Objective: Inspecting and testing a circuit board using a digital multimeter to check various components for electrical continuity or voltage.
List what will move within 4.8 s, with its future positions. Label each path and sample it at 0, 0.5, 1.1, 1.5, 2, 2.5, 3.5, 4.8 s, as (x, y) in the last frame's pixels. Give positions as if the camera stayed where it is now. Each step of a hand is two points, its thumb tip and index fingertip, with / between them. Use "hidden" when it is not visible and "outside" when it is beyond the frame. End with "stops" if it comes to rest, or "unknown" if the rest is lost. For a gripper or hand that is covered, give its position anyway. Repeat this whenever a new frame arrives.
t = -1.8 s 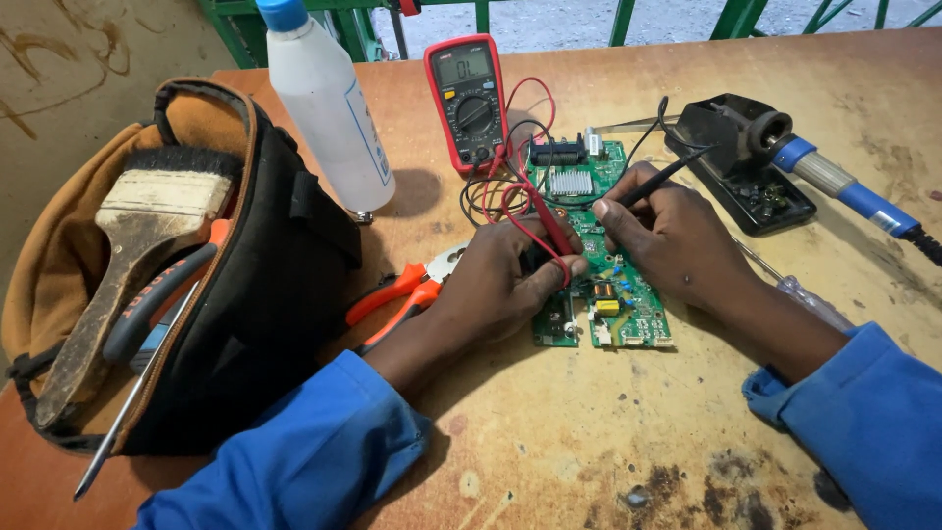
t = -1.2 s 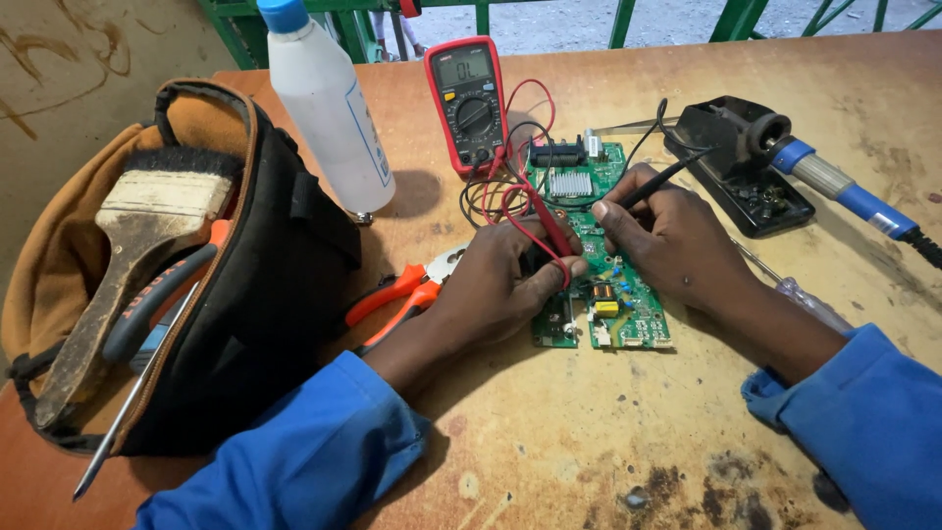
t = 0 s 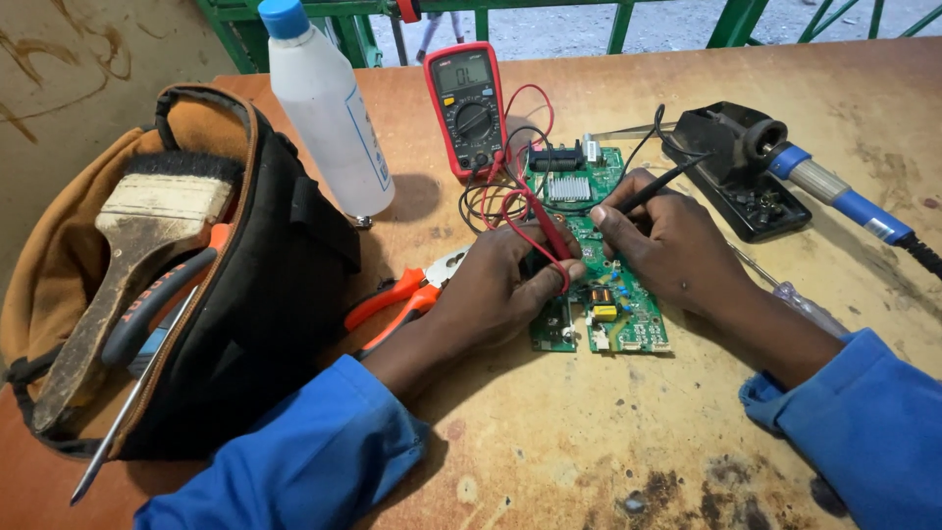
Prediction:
left hand: (577, 263)/(583, 257) (578, 266)/(584, 256) (580, 263)/(585, 255) (580, 264)/(585, 254) (580, 266)/(586, 260) (578, 266)/(581, 259) (559, 236)/(571, 220) (556, 245)/(574, 232)
right hand: (599, 213)/(600, 225) (600, 211)/(600, 225) (597, 210)/(600, 224) (598, 209)/(601, 224) (598, 211)/(604, 236) (597, 210)/(605, 236) (600, 193)/(594, 220) (594, 200)/(595, 222)

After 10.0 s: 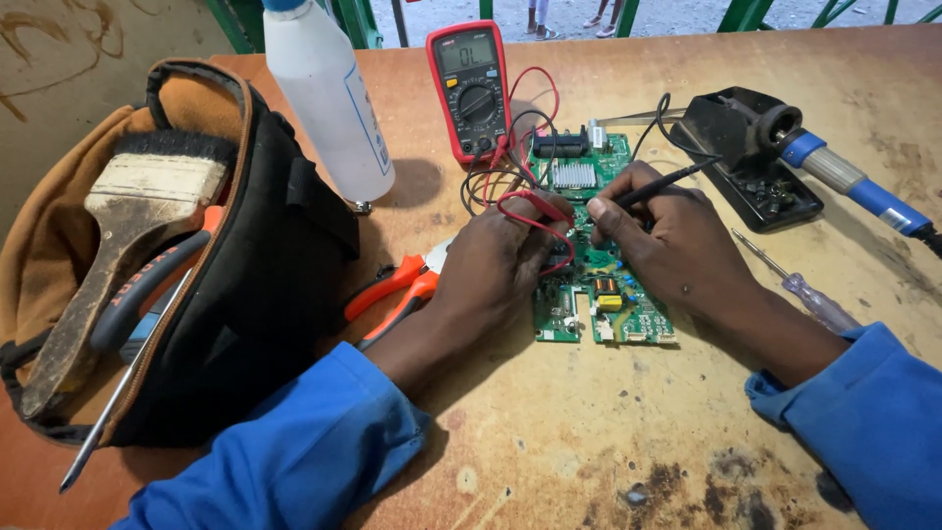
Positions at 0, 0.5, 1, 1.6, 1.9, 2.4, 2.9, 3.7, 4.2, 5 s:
green circuit board: (596, 241) (596, 241) (596, 241) (596, 241) (596, 241) (596, 241) (596, 241) (613, 240) (616, 247) (619, 246)
red multimeter probe: (546, 206) (546, 206) (547, 205) (538, 194) (534, 192) (506, 178) (508, 179) (517, 187) (523, 191) (561, 217)
black multimeter probe: (653, 185) (655, 185) (655, 187) (654, 186) (653, 186) (700, 150) (709, 154) (691, 166) (677, 181) (694, 156)
left hand: (555, 236)/(572, 212) (556, 236)/(573, 210) (558, 237)/(572, 212) (557, 220)/(568, 205) (554, 219)/(561, 202) (526, 201)/(535, 186) (532, 209)/(519, 248) (544, 207)/(551, 238) (549, 213)/(556, 241) (585, 252)/(589, 250)
right hand: (592, 203)/(595, 219) (594, 204)/(595, 219) (594, 204)/(595, 219) (595, 203)/(596, 219) (595, 203)/(596, 220) (648, 153)/(640, 160) (663, 150)/(648, 161) (656, 158)/(652, 166) (645, 173)/(648, 176) (647, 153)/(634, 169)

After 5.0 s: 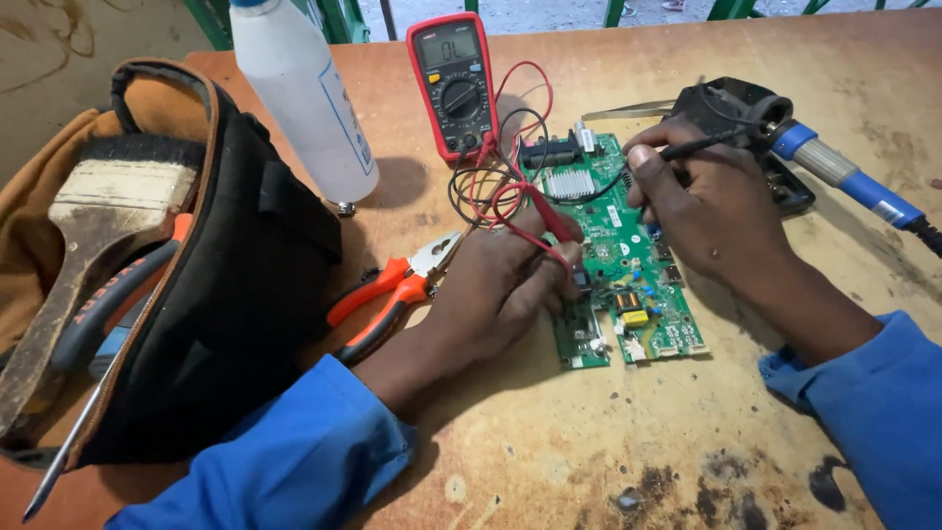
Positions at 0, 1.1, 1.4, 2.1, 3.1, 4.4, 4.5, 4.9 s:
red multimeter probe: (549, 215) (586, 261) (588, 261) (584, 237) (561, 240) (547, 242) stops
black multimeter probe: (686, 149) (643, 180) (621, 173) (618, 176) (629, 185) (714, 191) stops
left hand: (574, 251)/(579, 248) (587, 276)/(608, 259) (591, 272)/(605, 262) (577, 281)/(600, 239) (581, 282)/(581, 251) (590, 267)/(565, 270) stops
right hand: (637, 146)/(625, 163) (611, 211)/(644, 242) (602, 208)/(651, 241) (595, 209)/(623, 248) (597, 225)/(615, 246) (627, 250)/(632, 273) (627, 252)/(630, 274) (618, 250)/(624, 270)

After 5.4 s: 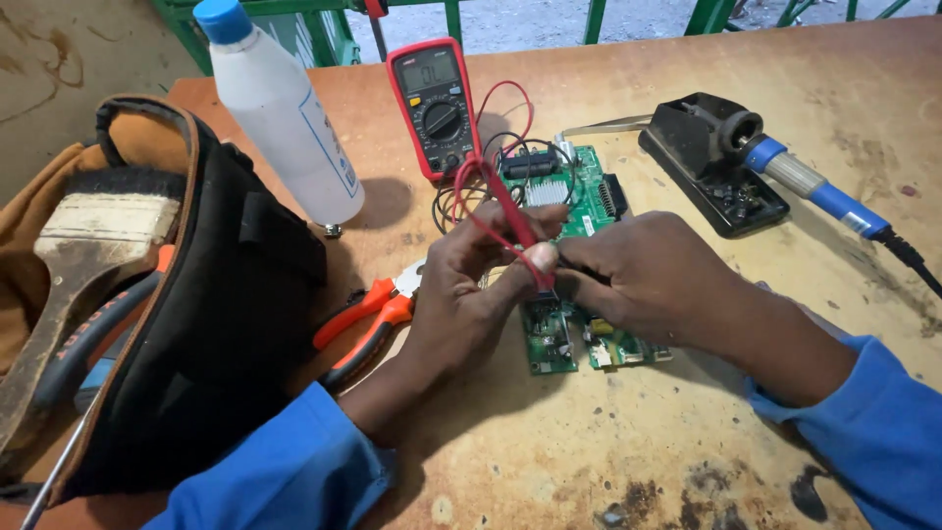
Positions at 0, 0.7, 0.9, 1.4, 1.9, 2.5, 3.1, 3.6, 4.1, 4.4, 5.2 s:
green circuit board: (578, 243) (574, 254) (578, 256) (586, 261) (587, 260) (574, 289) (555, 312) (549, 312) (561, 309) (580, 285) (566, 274)
red multimeter probe: (517, 224) (430, 138) (418, 145) (433, 162) stops
black multimeter probe: (567, 269) (463, 247) (440, 243) (373, 229) stops
coil of silver solder wire: hidden (487, 268) (487, 268) hidden hidden hidden (486, 238) (453, 235) (484, 223) hidden hidden
left hand: (548, 257)/(553, 228) (429, 175)/(425, 144) (419, 186)/(409, 119) (490, 221)/(526, 195) (493, 259)/(491, 241) (478, 241)/(511, 210) (443, 247)/(478, 205) (507, 204)/(458, 220) (470, 203)/(477, 212) (486, 202)/(478, 222) (463, 196)/(455, 203)
right hand: (548, 280)/(576, 277) (536, 322)/(570, 242) (548, 329)/(571, 246) (554, 333)/(612, 284) (538, 321)/(594, 255) (526, 313)/(601, 267) (566, 305)/(557, 250) (537, 280)/(570, 239) (519, 409)/(519, 281) (629, 362)/(540, 281) (561, 331)/(565, 272)

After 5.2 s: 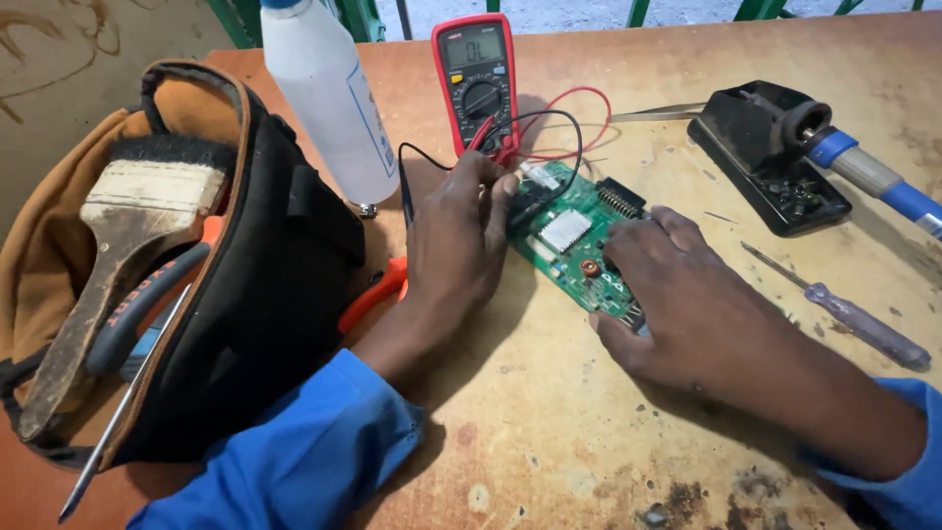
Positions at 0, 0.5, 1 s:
green circuit board: (611, 265) (602, 237) (605, 263)
coil of silver solder wire: hidden (694, 265) (801, 366)
left hand: (507, 179)/(497, 187) (619, 300)/(611, 283) (688, 390)/(679, 361)
right hand: (599, 324)/(605, 263) (632, 317)/(586, 235) (641, 332)/(583, 241)

